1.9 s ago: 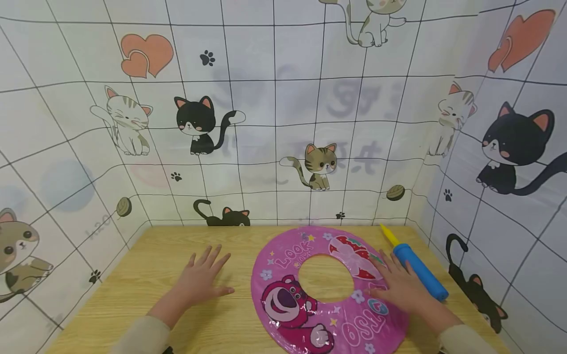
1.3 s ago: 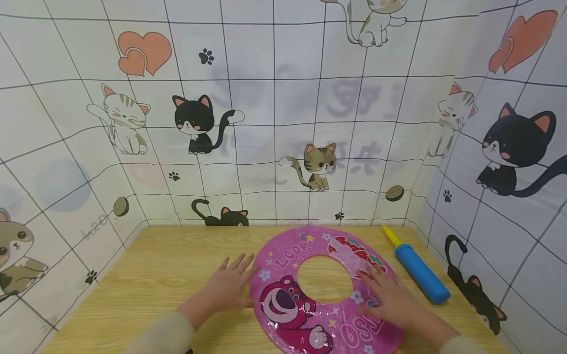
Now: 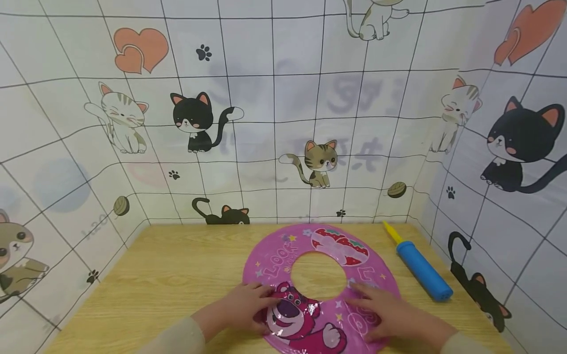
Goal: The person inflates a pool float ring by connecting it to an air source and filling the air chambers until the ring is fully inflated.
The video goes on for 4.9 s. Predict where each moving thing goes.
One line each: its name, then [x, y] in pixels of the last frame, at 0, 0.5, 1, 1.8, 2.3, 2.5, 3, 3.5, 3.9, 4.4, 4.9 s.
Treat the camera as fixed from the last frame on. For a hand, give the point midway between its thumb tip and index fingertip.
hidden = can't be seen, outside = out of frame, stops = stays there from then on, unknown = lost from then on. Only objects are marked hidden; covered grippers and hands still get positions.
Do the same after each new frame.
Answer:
left hand: [280, 317] [282, 330] [273, 306] [268, 292] [268, 301] [269, 307] [273, 318] [277, 327] [277, 332] [265, 294] [264, 286]
right hand: [355, 319] [370, 310] [357, 312] [321, 335] [332, 335] [339, 333] [357, 326] [370, 315] [375, 310] [348, 327] [324, 345]

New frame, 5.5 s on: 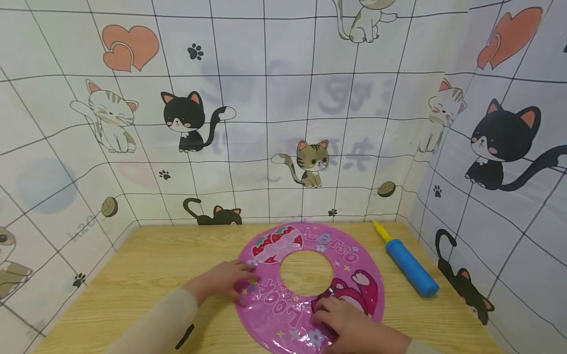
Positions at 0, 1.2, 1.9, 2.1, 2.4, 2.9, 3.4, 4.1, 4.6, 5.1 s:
left hand: [257, 291] [269, 321] [266, 291] [268, 288] [270, 289] [270, 294] [269, 310] [277, 329] [276, 316] [274, 295]
right hand: [318, 342] [360, 323] [340, 319] [325, 325] [311, 338] [314, 338] [330, 335] [361, 314] [357, 313] [340, 330]

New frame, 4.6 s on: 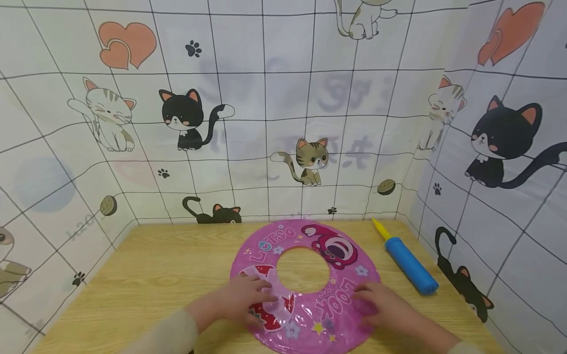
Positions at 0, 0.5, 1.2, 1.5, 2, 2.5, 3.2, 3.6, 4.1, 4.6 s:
pink inflatable swim ring: [305, 282] [306, 282] [297, 284] [287, 285] [273, 285] [266, 284] stops
left hand: [275, 314] [273, 294] [266, 306] [259, 312] [247, 316] [244, 312] [290, 294] [311, 292] [317, 293] unknown
right hand: [357, 312] [339, 328] [334, 324] [330, 319] [324, 310] [320, 304] [315, 303] [314, 304] [316, 304] [319, 305]

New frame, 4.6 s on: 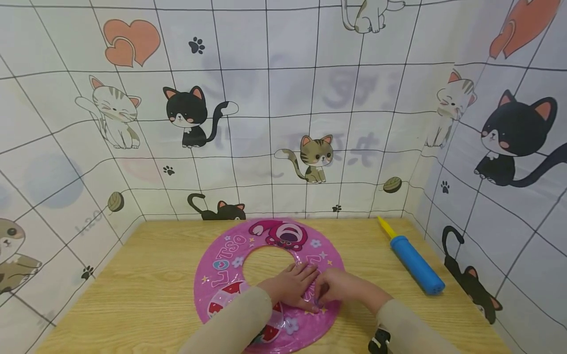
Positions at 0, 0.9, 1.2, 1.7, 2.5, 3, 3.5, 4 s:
right hand: [322, 303] [325, 304] [328, 308] [341, 304] [405, 289] [422, 293] [430, 292] [421, 292]

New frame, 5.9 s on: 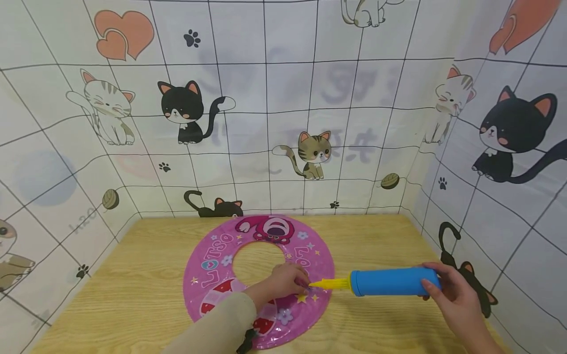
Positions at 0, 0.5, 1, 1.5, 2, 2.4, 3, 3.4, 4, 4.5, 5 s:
blue hand pump with yellow nozzle: [379, 282] [379, 284] [371, 276] [358, 267] [338, 258] [335, 258] [347, 268] [340, 267] [334, 269] [349, 274] [355, 276]
left hand: [313, 291] [313, 292] [314, 293] [314, 293] [313, 292] [314, 292] [310, 293] [301, 293] [301, 292] [290, 285] [254, 296]
right hand: [428, 270] [423, 272] [409, 262] [383, 253] [350, 243] [346, 244] [368, 253] [362, 253] [353, 255] [377, 258] [389, 263]

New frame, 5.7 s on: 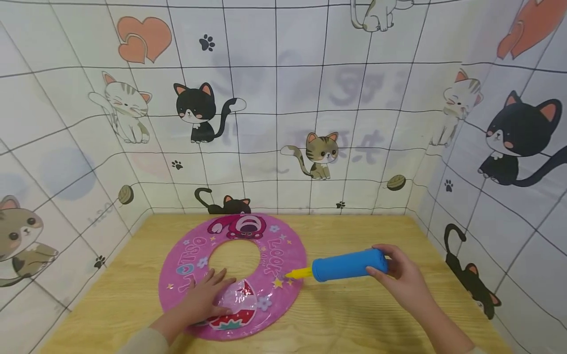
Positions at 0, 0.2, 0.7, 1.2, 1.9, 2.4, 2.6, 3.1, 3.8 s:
pink inflatable swim ring: [234, 273] [222, 273] [217, 273] stops
blue hand pump with yellow nozzle: [339, 267] [329, 265] [326, 264] [328, 265] [330, 268] [338, 270] [352, 270] [378, 270] [347, 275]
left hand: [238, 297] [228, 296] [241, 277] [298, 266] [312, 277] stops
right hand: [373, 258] [364, 257] [362, 256] [363, 258] [363, 264] [374, 265] [392, 265] [426, 264] [386, 270]

